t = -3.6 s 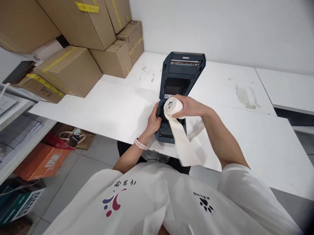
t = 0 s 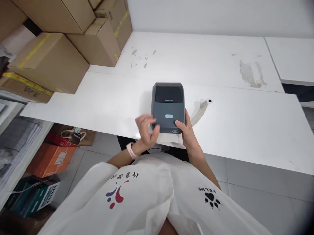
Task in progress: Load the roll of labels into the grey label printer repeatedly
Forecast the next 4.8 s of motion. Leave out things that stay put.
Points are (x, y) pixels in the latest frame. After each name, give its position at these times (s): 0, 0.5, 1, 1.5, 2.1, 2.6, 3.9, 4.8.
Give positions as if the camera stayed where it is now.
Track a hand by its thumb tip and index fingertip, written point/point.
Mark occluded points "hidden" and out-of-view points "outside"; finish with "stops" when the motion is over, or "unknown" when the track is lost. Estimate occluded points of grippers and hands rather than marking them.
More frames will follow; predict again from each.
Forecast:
grey label printer: (169, 108) (167, 109) (166, 107) (168, 108) (168, 95) stops
large white label roll: (166, 103) (166, 103) (166, 103) (166, 103) (166, 103) (165, 103) (197, 87) (197, 87)
small white label roll: (208, 102) (208, 102) (208, 102) (208, 102) (208, 102) (208, 102) (203, 105) (161, 113)
left hand: (160, 123)/(158, 120) (166, 136)/(159, 147) (146, 126)/(149, 131) (153, 127)/(149, 111) (157, 106)/(152, 93) stops
right hand: (175, 120)/(184, 106) (175, 120)/(184, 106) (165, 123)/(165, 117) (185, 124)/(186, 112) (181, 67)/(208, 32) (164, 110)/(155, 90) (203, 111)/(199, 103) (165, 121)/(161, 115)

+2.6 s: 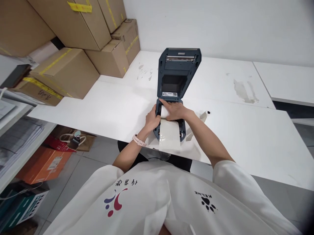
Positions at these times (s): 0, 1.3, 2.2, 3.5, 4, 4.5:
grey label printer: (171, 104) (170, 103) (171, 105) (172, 112) (172, 117) (172, 115)
large white label roll: (168, 112) (198, 99) stops
small white label roll: (207, 114) (204, 116) (167, 119) (167, 119) hidden hidden
left hand: (159, 117)/(158, 104) (159, 117)/(158, 103) (161, 116)/(158, 103) (164, 138)/(154, 119) (173, 117)/(164, 98) (193, 114)/(189, 99)
right hand: (167, 119)/(160, 100) (203, 121)/(200, 114) (168, 129)/(164, 122) (199, 94)/(184, 91) (180, 128)/(185, 116) (180, 129)/(183, 119)

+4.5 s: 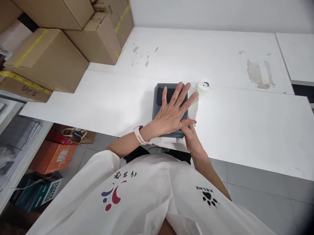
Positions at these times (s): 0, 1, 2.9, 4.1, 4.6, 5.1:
grey label printer: (171, 110) (169, 111) (170, 95) hidden hidden (169, 97)
large white label roll: (204, 87) (204, 87) (204, 87) (213, 82) (166, 105) (167, 108)
small white label roll: hidden hidden (168, 112) hidden hidden (207, 110)
left hand: (195, 110)/(192, 90) (169, 139)/(169, 147) (158, 110)/(154, 92) unknown
right hand: (180, 125)/(184, 112) (177, 127)/(169, 125) (174, 116)/(170, 111) (200, 89)/(199, 83) (168, 113)/(165, 103) (198, 10)/outside

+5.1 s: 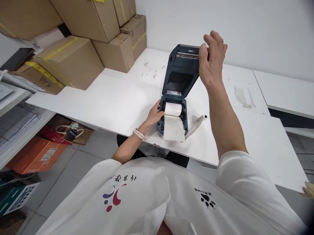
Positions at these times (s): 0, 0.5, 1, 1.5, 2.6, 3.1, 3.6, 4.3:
grey label printer: (175, 102) (176, 100) (177, 103) (175, 113) (174, 114) (175, 114) (175, 113) (179, 109)
left hand: (163, 113)/(161, 98) (182, 124)/(182, 111) (182, 151)/(183, 132) (168, 117)/(158, 105) (160, 129)/(157, 130) (170, 139)/(165, 147) (165, 128)/(158, 112) (159, 113)/(158, 99)
right hand: (203, 45)/(202, 38) (210, 36)/(193, 51) (210, 77)/(193, 72) (181, 128)/(177, 126) (180, 123)/(184, 114) (178, 125)/(189, 111) (174, 130)/(180, 118) (197, 122)/(199, 106)

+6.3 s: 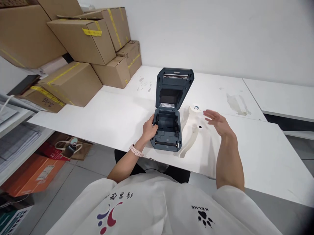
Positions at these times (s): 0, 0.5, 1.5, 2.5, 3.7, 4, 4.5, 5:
grey label printer: (168, 113) (168, 114) (168, 114) (168, 113) (168, 127) stops
small white label roll: (199, 128) (205, 123) (166, 125) stops
left hand: (156, 126)/(155, 113) (156, 126)/(156, 113) (157, 125)/(159, 113) (162, 125)/(156, 113) (158, 121)/(151, 107) (184, 124)/(180, 108) (164, 132)/(162, 136) (168, 151)/(164, 159)
right hand: (202, 119)/(203, 107) (202, 128)/(192, 117) (165, 153)/(157, 138) (169, 149)/(161, 144) (176, 133)/(186, 118) (176, 133)/(181, 123) (175, 133)/(180, 123) unknown

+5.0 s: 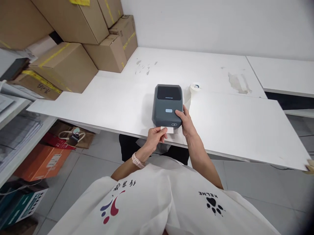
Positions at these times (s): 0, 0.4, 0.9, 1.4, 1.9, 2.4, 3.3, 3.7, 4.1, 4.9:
grey label printer: (168, 106) (168, 106) (168, 105) (167, 93) stops
large white label roll: (195, 89) (195, 89) (195, 89) (195, 89) (195, 89) (195, 89) (196, 88) (190, 88) (166, 103) (167, 101)
small white label roll: (166, 103) (166, 103) (166, 103) (166, 103) (166, 103) (179, 99) (207, 104) stops
left hand: (169, 126)/(165, 135) (167, 128)/(166, 136) (145, 119)/(151, 115) (156, 97)/(153, 89) (159, 105)/(155, 93) (156, 106)/(155, 93) (156, 107)/(155, 92) (156, 106)/(155, 93) (157, 106)/(155, 93) (158, 104)/(156, 93)

